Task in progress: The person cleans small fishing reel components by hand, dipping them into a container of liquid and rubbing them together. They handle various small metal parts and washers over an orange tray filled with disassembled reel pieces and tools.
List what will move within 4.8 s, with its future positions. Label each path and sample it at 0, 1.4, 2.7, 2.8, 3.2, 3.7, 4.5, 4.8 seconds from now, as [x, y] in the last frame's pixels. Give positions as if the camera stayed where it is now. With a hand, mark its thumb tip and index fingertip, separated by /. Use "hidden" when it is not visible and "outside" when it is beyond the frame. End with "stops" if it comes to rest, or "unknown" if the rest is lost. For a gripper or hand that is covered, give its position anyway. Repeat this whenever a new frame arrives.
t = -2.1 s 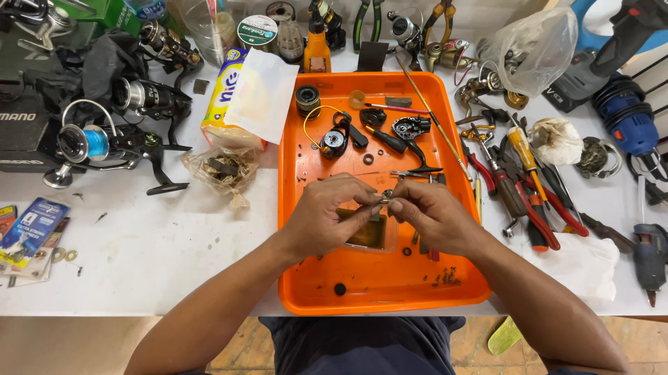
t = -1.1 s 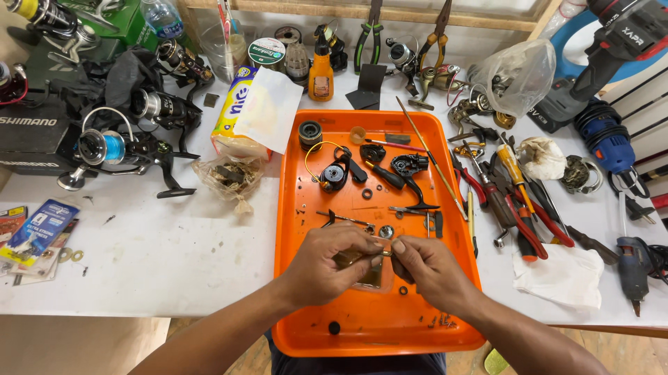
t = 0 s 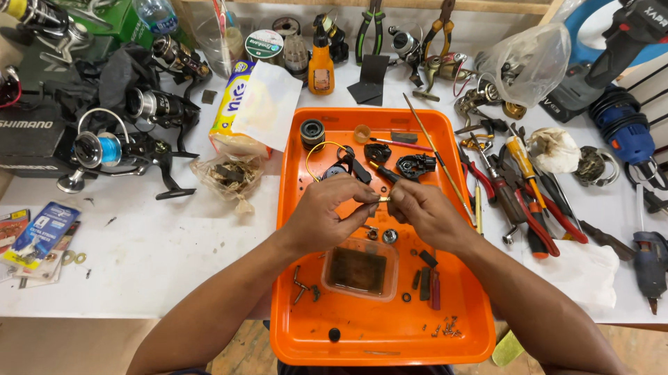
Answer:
right hand: [394, 188]/[393, 213] [393, 190]/[391, 220] [388, 197]/[385, 214] [392, 191]/[392, 222] [388, 191]/[390, 215] [389, 195]/[387, 210] [394, 192]/[393, 223] [385, 199]/[386, 216]

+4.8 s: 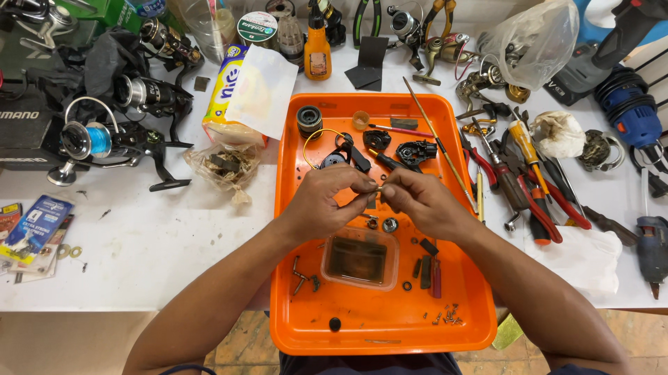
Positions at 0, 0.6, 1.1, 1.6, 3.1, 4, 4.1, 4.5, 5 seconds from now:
right hand: [385, 187]/[385, 204] [387, 184]/[388, 203] [390, 184]/[389, 206] [393, 176]/[393, 204] [391, 178]/[400, 210] [390, 182]/[392, 207] [387, 190]/[387, 201] [386, 190]/[386, 203] [392, 183]/[392, 213]

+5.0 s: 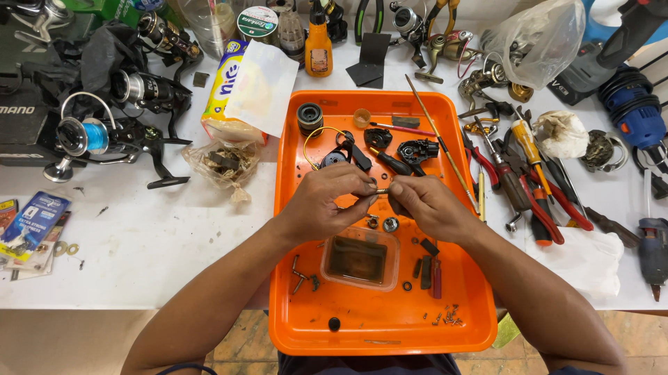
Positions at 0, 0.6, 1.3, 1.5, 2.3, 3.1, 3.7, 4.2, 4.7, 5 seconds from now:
right hand: [394, 182]/[393, 213] [389, 193]/[387, 202] [386, 196]/[383, 201] [389, 188]/[393, 215] [388, 186]/[388, 202] [389, 188]/[390, 205] [389, 191]/[386, 196] [396, 177]/[396, 210] [389, 183]/[393, 208] [391, 182]/[394, 208]

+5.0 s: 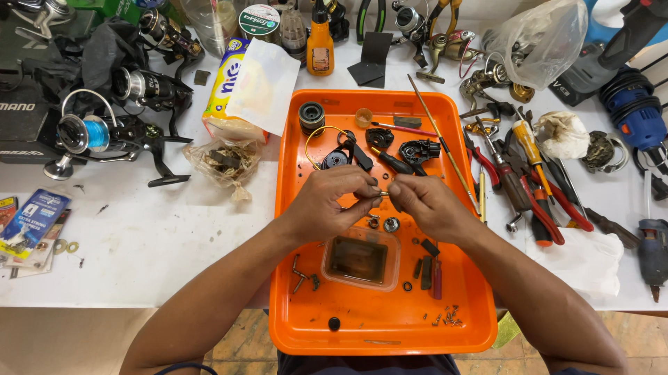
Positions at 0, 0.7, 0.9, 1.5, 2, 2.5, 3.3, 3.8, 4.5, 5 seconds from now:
right hand: [392, 181]/[396, 207] [396, 177]/[398, 211] [387, 193]/[389, 202] [389, 185]/[394, 211] [385, 196]/[386, 204] [395, 184]/[397, 214] [391, 184]/[391, 215] [389, 193]/[384, 204] stops

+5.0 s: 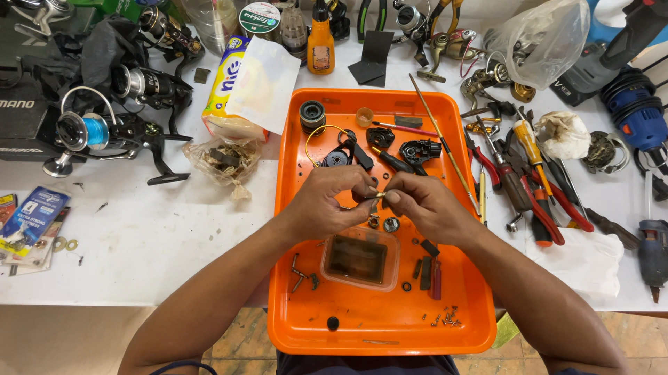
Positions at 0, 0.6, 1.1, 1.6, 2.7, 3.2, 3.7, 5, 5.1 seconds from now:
right hand: [390, 189]/[390, 210] [390, 189]/[385, 202] [393, 186]/[388, 208] [391, 186]/[396, 214] [391, 186]/[394, 214] [390, 191]/[385, 200] [393, 190]/[394, 209] [392, 188]/[387, 197] [394, 189]/[387, 195]

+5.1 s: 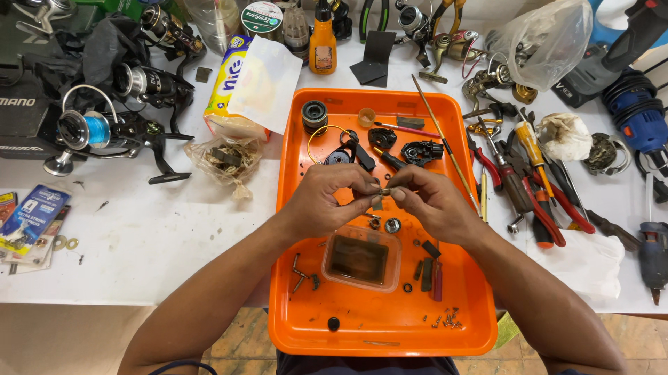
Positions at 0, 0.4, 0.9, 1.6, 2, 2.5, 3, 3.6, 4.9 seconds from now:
small brass pinion shaft: [385, 192] [385, 192] [384, 193] [385, 190] [383, 181] [375, 211] [386, 252] [382, 258] [382, 226]
small gray sandpaper strip: [376, 201] [376, 201] [376, 203] [374, 200] [367, 189] [331, 242] hidden hidden [347, 223]
left hand: [376, 198]/[374, 196] [377, 198]/[373, 196] [377, 199]/[374, 198] [373, 196]/[375, 191] [369, 184]/[371, 173] [330, 239]/[337, 238] [338, 257]/[347, 263] [343, 260]/[352, 267] [352, 213]/[358, 208]
right hand: [396, 190]/[388, 195] [397, 189]/[396, 208] [394, 187]/[393, 205] [390, 197]/[387, 191] [398, 183]/[392, 178] [388, 205]/[384, 205] [395, 253]/[395, 249] [392, 257]/[392, 254] [395, 219]/[388, 217]

